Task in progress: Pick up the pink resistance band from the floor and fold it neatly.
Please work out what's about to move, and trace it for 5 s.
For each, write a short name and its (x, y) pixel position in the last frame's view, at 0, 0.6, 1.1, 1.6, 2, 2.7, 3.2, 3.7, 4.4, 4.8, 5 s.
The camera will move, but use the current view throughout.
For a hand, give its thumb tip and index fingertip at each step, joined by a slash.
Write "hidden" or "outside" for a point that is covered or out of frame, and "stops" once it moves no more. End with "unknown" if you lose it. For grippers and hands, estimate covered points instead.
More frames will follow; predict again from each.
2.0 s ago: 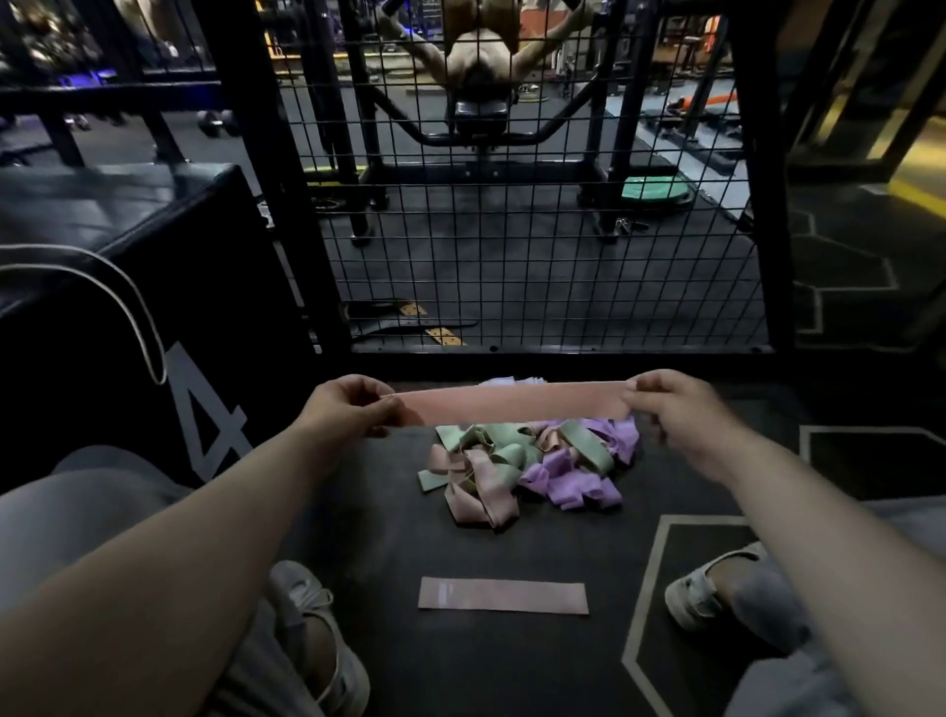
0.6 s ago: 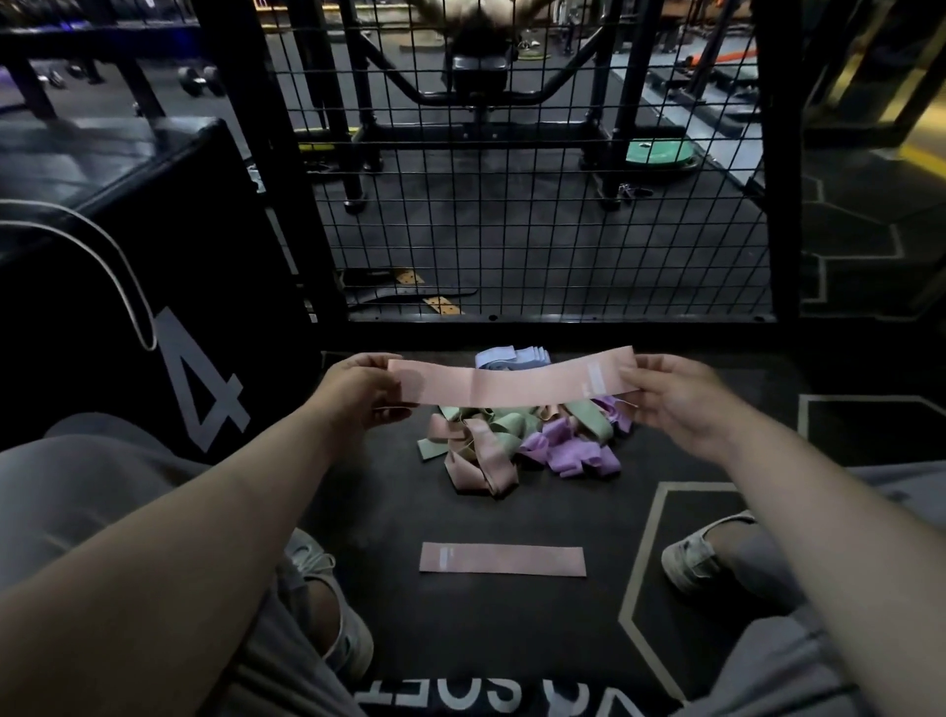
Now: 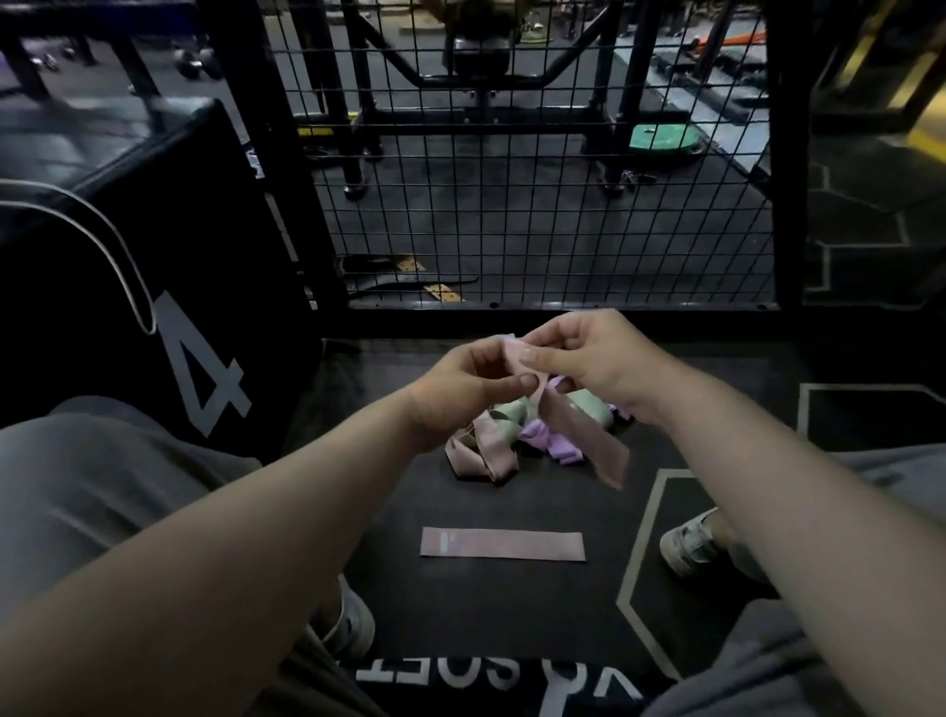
pink resistance band: (562, 411) (528, 397) (541, 425) (506, 517) (505, 539) (505, 541) (508, 527) stops
pink resistance band: (495, 449) (495, 449) (495, 449) (495, 449) (495, 449) (495, 449) (495, 449) (495, 449) (485, 447) (493, 417) (490, 399)
left hand: (526, 388)/(533, 372) (503, 454)/(505, 449) (455, 447)/(443, 453) (428, 516)/(423, 520) (436, 537)/(430, 540) (430, 530)/(428, 532) (432, 530)/(429, 526) (436, 515)/(424, 512) (469, 451)/(477, 452) (461, 387)/(486, 406) (484, 362)/(493, 368)
right hand: (518, 354)/(521, 353) (570, 320)/(571, 327) (631, 393)/(633, 401) (578, 504)/(581, 516) (579, 532)/(582, 539) (582, 541)/(586, 546) (584, 524)/(588, 525) (573, 518)/(591, 524) (491, 449)/(495, 451) (491, 379)/(492, 378) (487, 384)/(492, 383)

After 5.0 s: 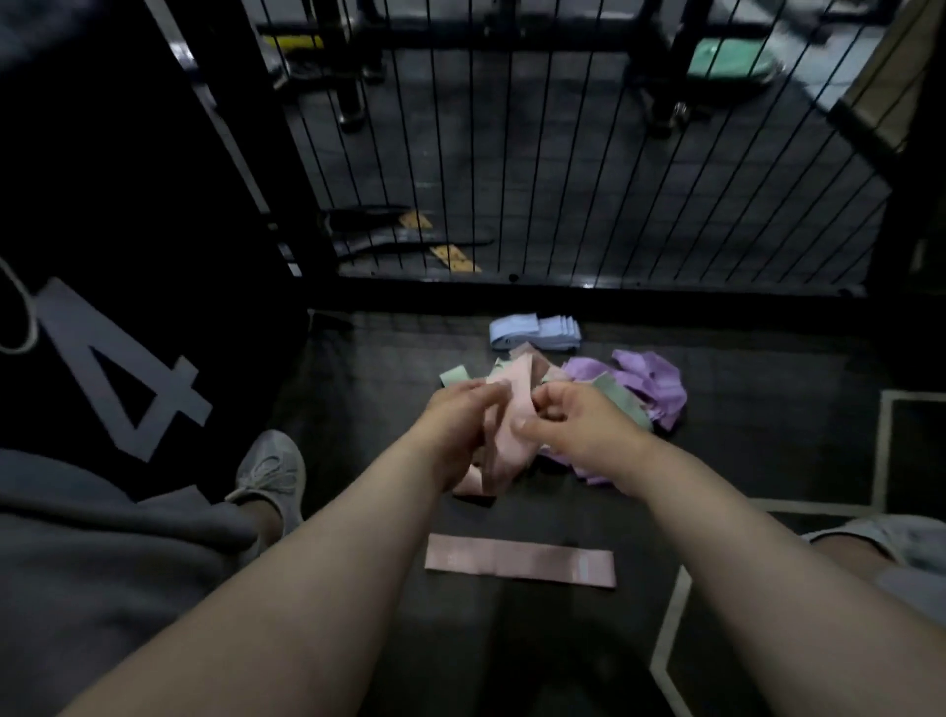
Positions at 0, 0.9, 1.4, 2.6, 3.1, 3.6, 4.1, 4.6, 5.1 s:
pink resistance band: (508, 421) (548, 441) (619, 440) (540, 482) (529, 502) (528, 525) (522, 559) stops
left hand: (506, 389)/(517, 397) (598, 478)/(595, 419) (651, 551)/(613, 504) (411, 483)/(413, 474) (422, 497)/(418, 494) (429, 511)/(427, 508) (430, 538)/(431, 539) (438, 541)/(426, 527) (452, 558)/(452, 530)
right hand: (508, 428)/(514, 420) (665, 347)/(650, 334) (772, 227)/(771, 289) (665, 475)/(664, 483) (635, 497)/(638, 496) (629, 525)/(630, 534) (611, 562)/(610, 567) (601, 575)/(619, 546) (595, 588)/(595, 539)

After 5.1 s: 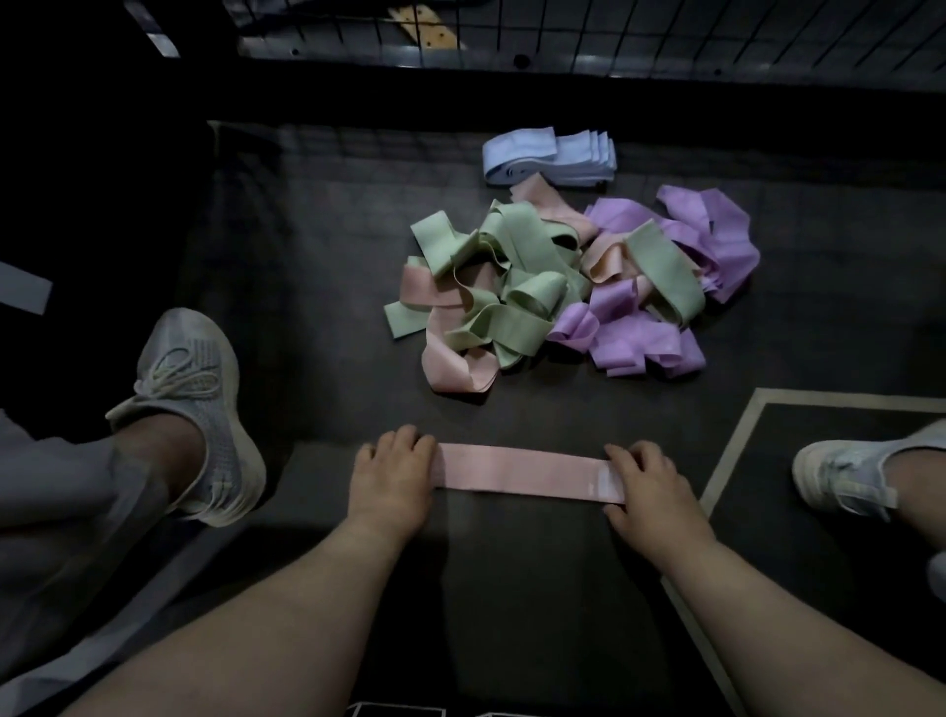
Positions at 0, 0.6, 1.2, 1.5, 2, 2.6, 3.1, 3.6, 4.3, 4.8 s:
pink resistance band: (457, 362) (461, 363) (421, 304) (466, 235) (595, 442) hidden hidden hidden (716, 440) (545, 448)
left hand: (434, 468)/(434, 433) (460, 366)/(426, 369) (414, 249)/(426, 261) (505, 176)/(529, 249) (421, 525)/(448, 401) unknown
right hand: (608, 499)/(612, 442) (548, 434)/(549, 406) (504, 355)/(517, 311) (527, 299)/(542, 182) (928, 716)/(931, 469) unknown

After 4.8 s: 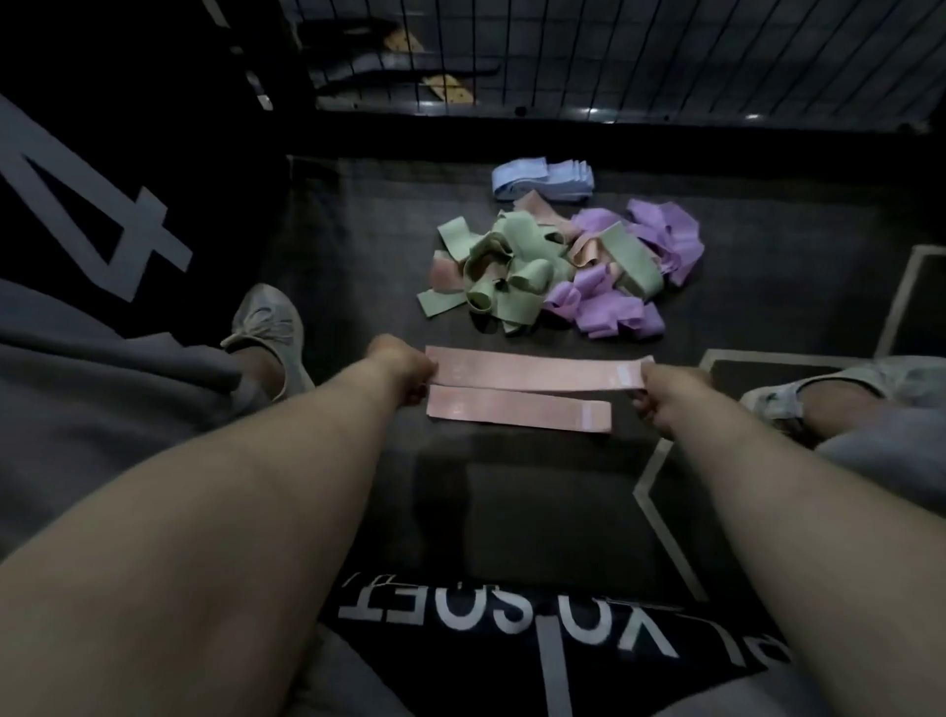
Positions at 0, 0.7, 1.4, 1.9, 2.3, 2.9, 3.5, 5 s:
pink resistance band: (538, 371) (524, 410) (524, 412) (529, 407) (521, 410) stops
pink resistance band: (446, 272) (446, 272) (446, 272) (446, 272) (454, 269) (466, 247) (500, 78) outside
left hand: (433, 372)/(426, 372) (438, 396)/(435, 403) (453, 399)/(462, 378) (476, 385)/(467, 368) (448, 255)/(442, 250) (450, 227)/(451, 230) outside (789, 40)/(692, 54)
right hand: (637, 362)/(635, 373) (606, 411)/(609, 414) (586, 437)/(585, 394) (582, 388)/(594, 366) (551, 284)/(551, 267) (539, 293)/(544, 271) (504, 178)/(519, 171) unknown

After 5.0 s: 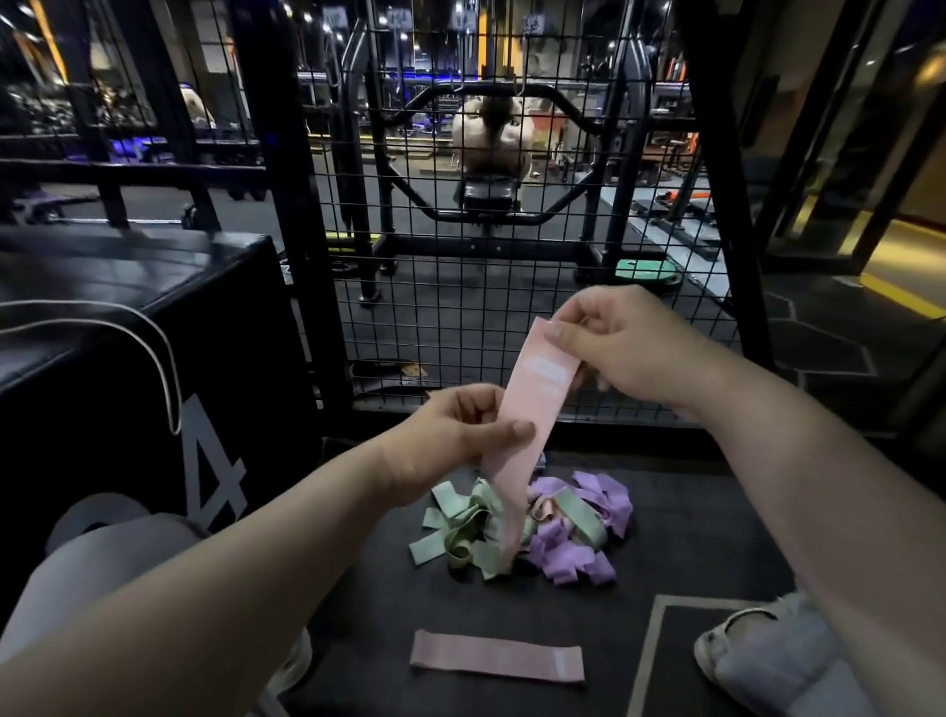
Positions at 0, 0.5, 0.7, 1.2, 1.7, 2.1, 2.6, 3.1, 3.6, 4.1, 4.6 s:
pink resistance band: (528, 418) (535, 410) (529, 422) (504, 547) (498, 635) (499, 655) stops
pink resistance band: (544, 509) (544, 509) (544, 509) (544, 509) (544, 509) (544, 509) (544, 509) (544, 509) (544, 509) (546, 505) (559, 467)
left hand: (530, 431)/(523, 426) (467, 499)/(458, 494) (433, 462)/(419, 467) (416, 527)/(413, 529) (417, 627)/(419, 630) (426, 647)/(420, 649) (441, 668)/(440, 629) (436, 641)/(407, 624) (433, 598)/(416, 597) (515, 508)/(511, 506) (537, 460)/(537, 446)
right hand: (544, 324)/(549, 339) (634, 296)/(626, 316) (628, 348)/(624, 364) (596, 551)/(594, 556) (576, 632)/(578, 641) (582, 654)/(587, 659) (559, 693)/(557, 641) (571, 655)/(597, 652) (567, 584)/(575, 573) (547, 507)/(540, 503) (562, 441)/(560, 434)

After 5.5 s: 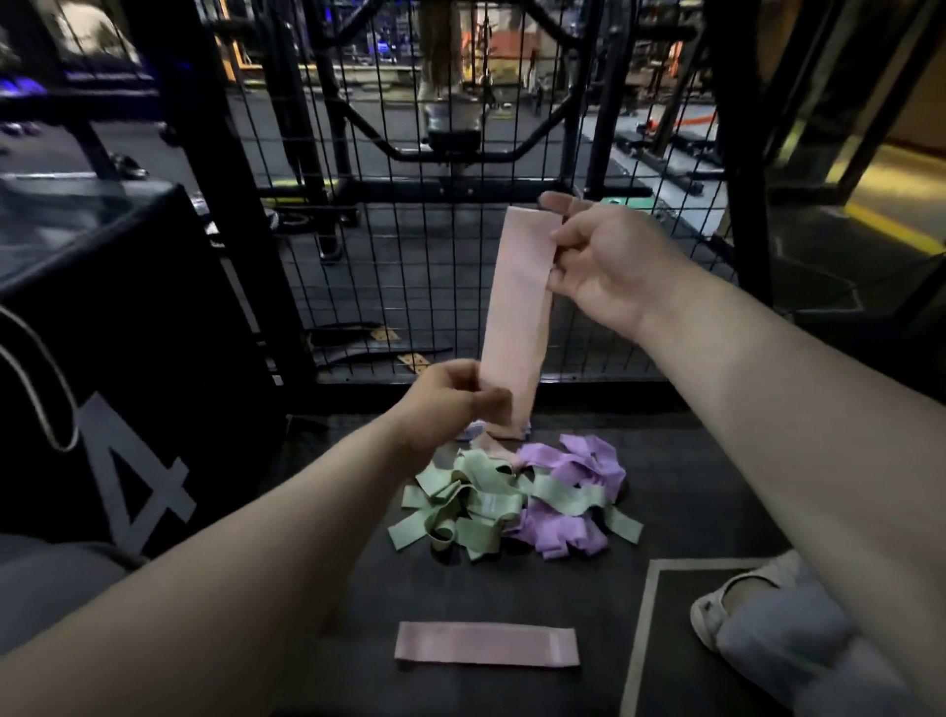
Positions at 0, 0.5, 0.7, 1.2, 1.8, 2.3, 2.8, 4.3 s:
pink resistance band: (517, 318) (550, 337) (546, 361) (449, 446) (499, 453) (488, 474) (511, 452) (492, 509)
left hand: (503, 403)/(505, 392) (497, 361)/(514, 345) (496, 321)/(512, 293) (483, 341)/(480, 293) (495, 360)/(497, 349) (500, 350)/(521, 358) (483, 359)/(553, 386) (376, 519)/(376, 511)
right hand: (555, 246)/(542, 205) (629, 288)/(631, 208) (623, 353)/(615, 279) (522, 382)/(528, 372) (506, 352)/(518, 359) (503, 351)/(455, 343) (528, 308)/(521, 293) (600, 501)/(598, 505)

